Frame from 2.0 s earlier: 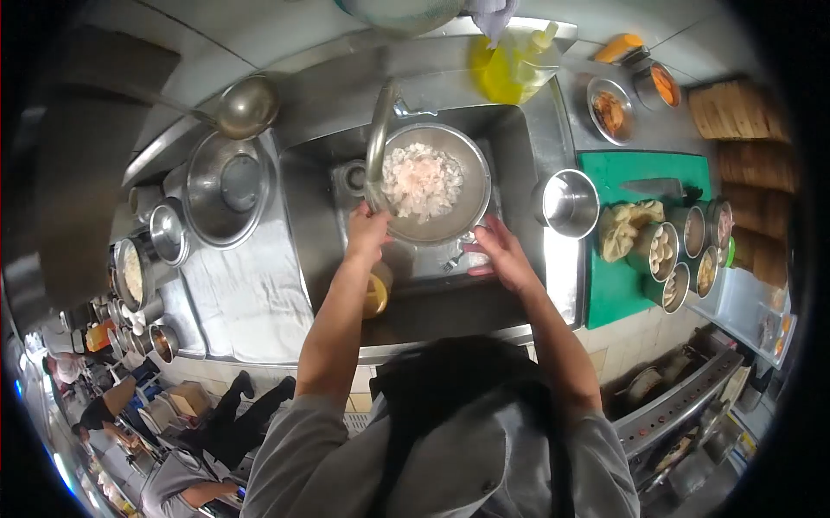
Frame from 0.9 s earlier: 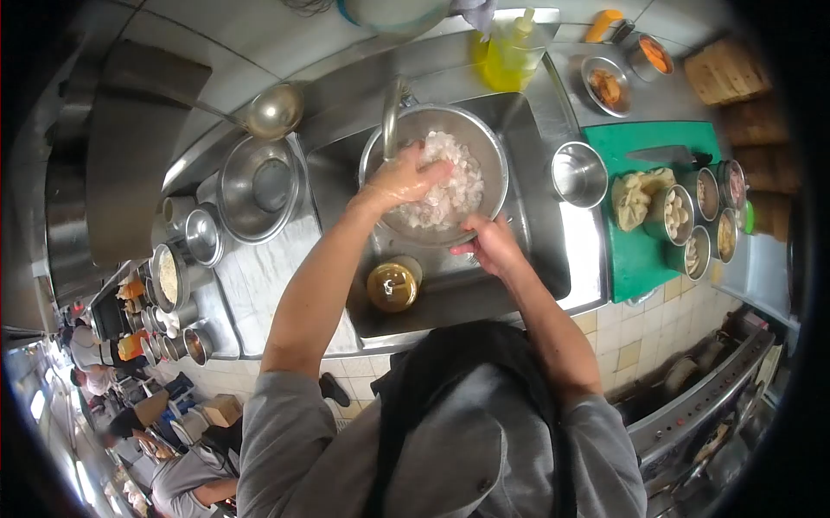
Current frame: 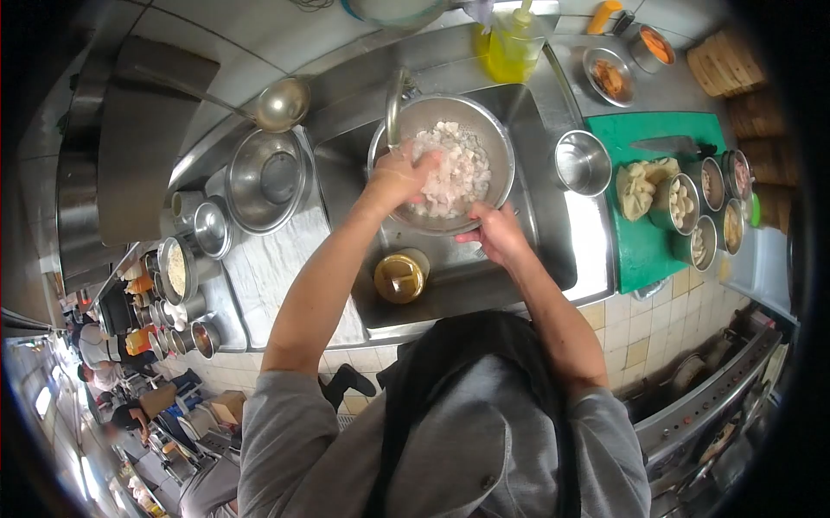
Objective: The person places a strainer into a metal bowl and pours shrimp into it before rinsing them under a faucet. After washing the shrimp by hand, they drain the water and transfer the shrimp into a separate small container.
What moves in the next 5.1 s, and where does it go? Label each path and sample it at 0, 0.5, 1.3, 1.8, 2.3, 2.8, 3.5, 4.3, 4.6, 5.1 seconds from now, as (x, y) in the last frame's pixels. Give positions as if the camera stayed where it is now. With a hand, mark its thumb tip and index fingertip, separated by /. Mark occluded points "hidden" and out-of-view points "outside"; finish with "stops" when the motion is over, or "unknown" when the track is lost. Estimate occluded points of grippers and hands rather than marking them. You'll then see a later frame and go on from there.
steel colander: (442, 166) (442, 167) (444, 177) (450, 173) (452, 167) (447, 170) (449, 173) (439, 185) (447, 179) (448, 175)
pile of raw peeled shrimp: (446, 170) (446, 172) (453, 181) (463, 178) (463, 172) (458, 173) (458, 175) (450, 190) (455, 180) (461, 171)
left hand: (433, 162)/(418, 146) (411, 184)/(423, 161) (441, 180)/(447, 150) (454, 180)/(440, 154) (456, 186)/(451, 167) (439, 173)/(436, 149) (439, 189)/(459, 168) (455, 176)/(449, 146) (447, 187)/(447, 144) (463, 193)/(457, 151)
right hand: (469, 207)/(467, 189) (471, 209)/(467, 193) (471, 215)/(466, 204) (475, 209)/(468, 196) (474, 204)/(477, 197) (475, 210)/(468, 199) (478, 209)/(471, 202) stops

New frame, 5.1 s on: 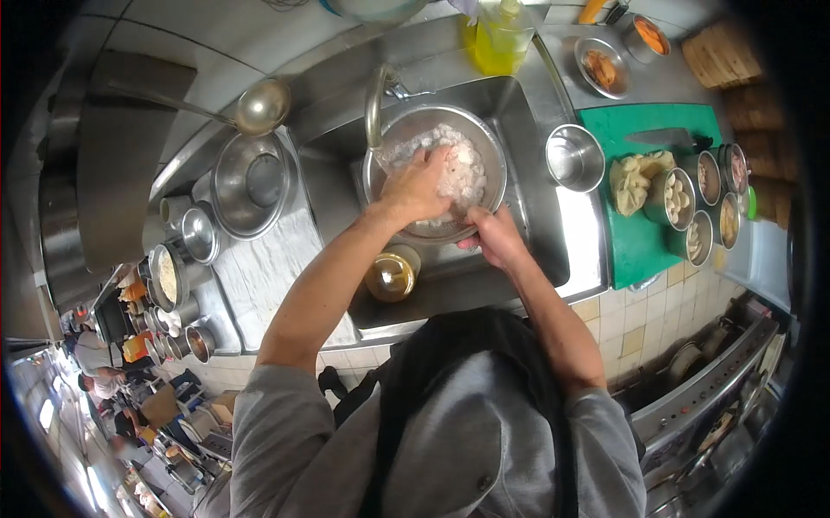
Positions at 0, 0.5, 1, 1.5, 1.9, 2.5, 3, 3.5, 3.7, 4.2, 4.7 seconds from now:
steel colander: (434, 174) (437, 179) (467, 209) (471, 223) (469, 221) (469, 229) (480, 215) (469, 202) (455, 189) (450, 214) (485, 201)
pile of raw peeled shrimp: (447, 170) (446, 179) (460, 212) (479, 227) (485, 226) (493, 231) (495, 230) (473, 203) (462, 190) (456, 195) (486, 201)
left hand: (450, 192)/(443, 149) (429, 196)/(440, 149) (444, 206)/(431, 189) (465, 248)/(454, 220) (468, 249)/(464, 211) (482, 227)/(475, 194) (569, 156)/(553, 123) (435, 134)/(433, 126) (439, 158)/(437, 143) (568, 177)/(581, 160) (498, 137)/(498, 118)
right hand: (469, 214)/(463, 201) (470, 213)/(464, 203) (493, 238)/(492, 229) (497, 250)/(494, 241) (498, 250)/(498, 236) (494, 249)/(490, 242) (507, 245)/(500, 233) (497, 224)/(490, 218) (489, 219)/(477, 208) (482, 237)/(482, 226) (518, 233)/(511, 222)

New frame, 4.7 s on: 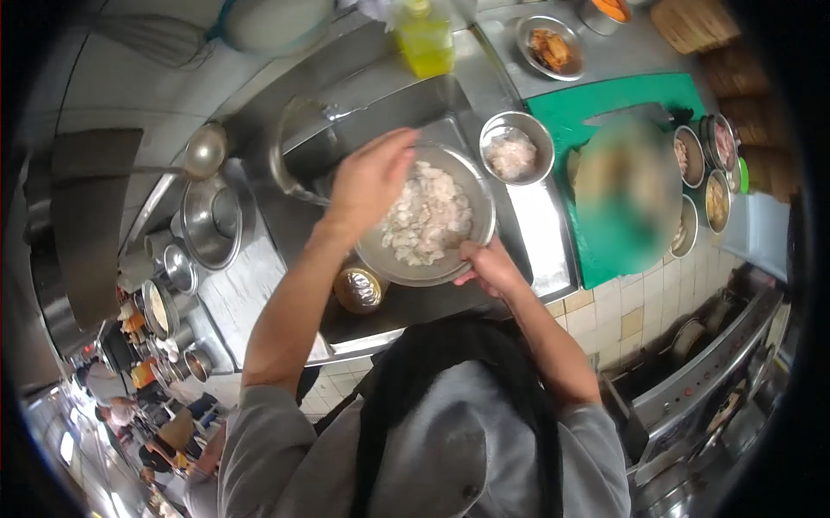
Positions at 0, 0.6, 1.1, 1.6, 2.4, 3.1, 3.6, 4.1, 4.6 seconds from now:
steel colander: (424, 215) (364, 246) (376, 253) (396, 211) (364, 213) (385, 216) (349, 202) (409, 218) (381, 222)
pile of raw peeled shrimp: (425, 215) (436, 292) (412, 301) (397, 215) (374, 206) (388, 222) (367, 212) (409, 224) (380, 228)
left hand: (413, 154)/(412, 132) (345, 288)/(346, 277) (315, 266)/(317, 256) (300, 188)/(301, 169) (397, 226)/(390, 200) (344, 173)/(346, 166) (368, 134)/(345, 105) (368, 154)/(348, 128) (340, 250)/(344, 236)
right hand: (459, 247)/(456, 233) (514, 388)/(544, 331) (519, 418)/(553, 338) (429, 251)/(427, 232) (402, 248)/(395, 235) (420, 248)/(420, 234) (383, 223)/(384, 215) (441, 253)/(439, 238) (463, 228)/(465, 195)

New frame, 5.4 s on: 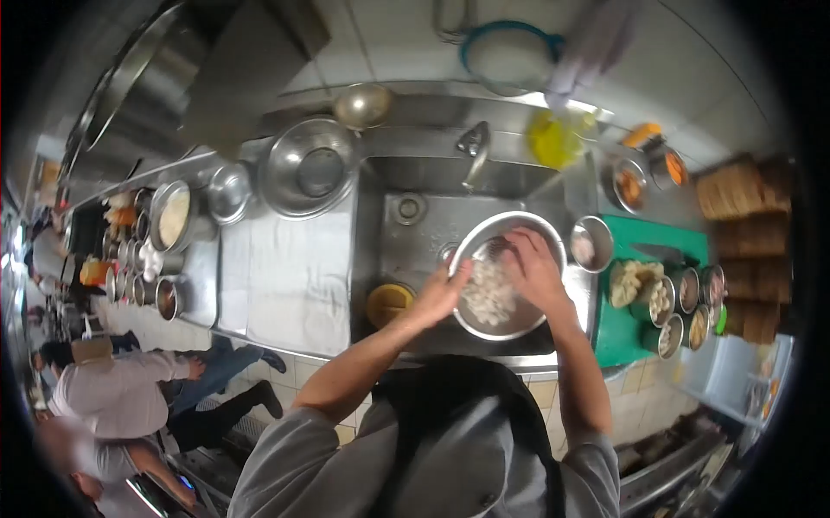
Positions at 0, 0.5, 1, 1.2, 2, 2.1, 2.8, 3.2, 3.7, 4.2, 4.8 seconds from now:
steel colander: (507, 275) (502, 276) (509, 278) (509, 282) (513, 265) (514, 264) (522, 255) (524, 250) (514, 251) (515, 257) (523, 257)
pile of raw peeled shrimp: (489, 290) (482, 294) (485, 293) (485, 296) (499, 269) (499, 269) (518, 265) (523, 263) (517, 267) (519, 272) (523, 283)
left hand: (466, 261)/(457, 251) (463, 266)/(469, 266) (471, 266)/(470, 268) (472, 270)/(470, 271) (471, 250)/(476, 255) (473, 250)/(478, 255) (483, 239)/(480, 246) (487, 234)/(483, 243) (478, 235)/(480, 239) (477, 240)/(475, 240) (483, 239)/(472, 240)
right hand: (509, 255)/(510, 236) (470, 305)/(476, 278) (482, 298)/(485, 274) (484, 300)/(484, 276) (506, 264)/(508, 247) (506, 267)/(509, 249) (601, 219)/(607, 209) (592, 250)/(593, 231) (591, 254)/(592, 238) (545, 258)/(548, 248) (535, 253)/(540, 231)

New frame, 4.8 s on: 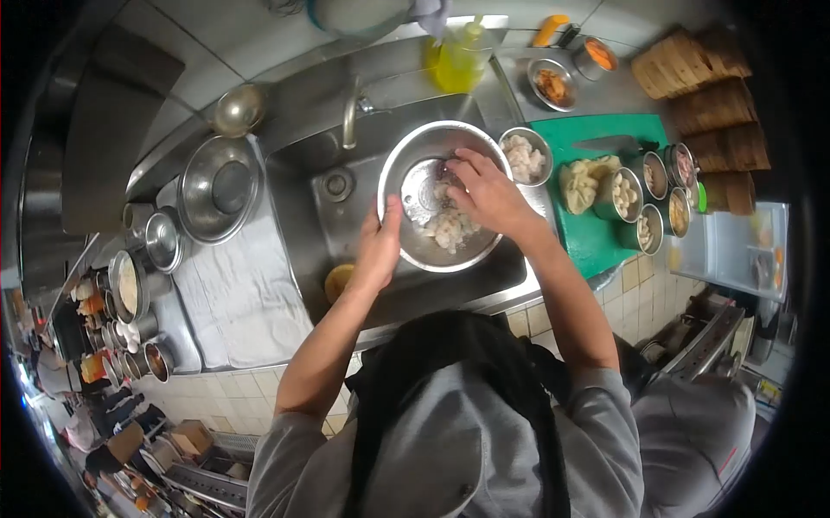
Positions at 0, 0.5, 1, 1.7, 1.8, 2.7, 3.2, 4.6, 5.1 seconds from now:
steel colander: (445, 197) (424, 201) (426, 209) (433, 199) (432, 193) (441, 196) (443, 186) (449, 210) (445, 201)
pile of raw peeled shrimp: (449, 225) (413, 238) (399, 249) (517, 153) (519, 147) (525, 157) stops
left hand: (389, 195)/(387, 197) (370, 203)/(379, 199) (374, 204)/(373, 208) (383, 193)/(387, 202) (381, 190)/(388, 199) (384, 199)/(388, 204) (387, 192)/(380, 176) (406, 213)/(413, 220) (403, 206)/(401, 212)
right hand: (455, 188)/(453, 163) (406, 249)/(409, 239) (404, 254)/(404, 248) (517, 142)/(509, 138) (523, 140)/(519, 134) (466, 181)/(455, 163) (457, 193)/(453, 169) (457, 259)/(469, 257) (522, 152)/(520, 146)

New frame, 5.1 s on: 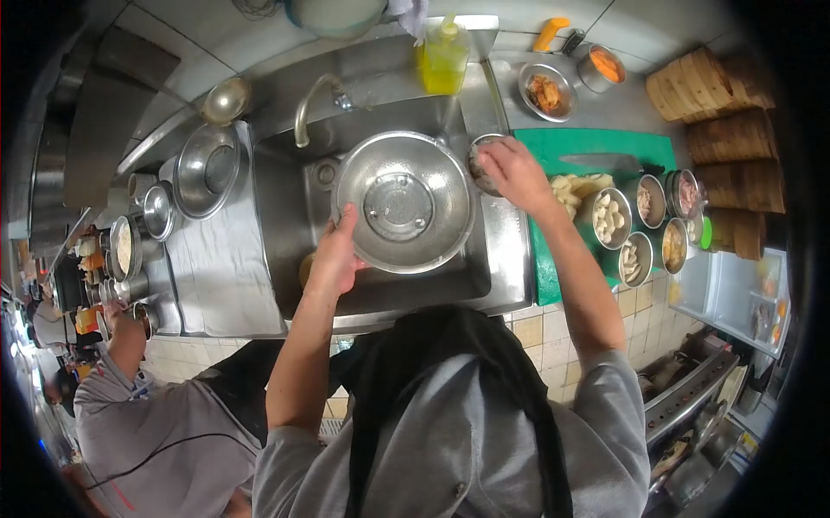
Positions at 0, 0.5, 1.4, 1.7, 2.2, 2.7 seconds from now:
steel colander: (403, 202) (414, 179) (296, 228) (198, 201) (205, 173) (205, 173)
pile of raw peeled shrimp: (481, 164) (481, 164) (481, 164) (481, 164) (481, 164) (502, 169)
left hand: (348, 204)/(357, 209) (356, 174)/(361, 178) (252, 298)/(235, 285) (180, 244)/(190, 234) (333, 236)/(325, 211) (490, 206)/(485, 186)
right hand: (484, 158)/(486, 153) (449, 182)/(444, 166) (525, 210)/(525, 206) (454, 247)/(454, 240) (461, 307)/(464, 300) (512, 384)/(514, 381)

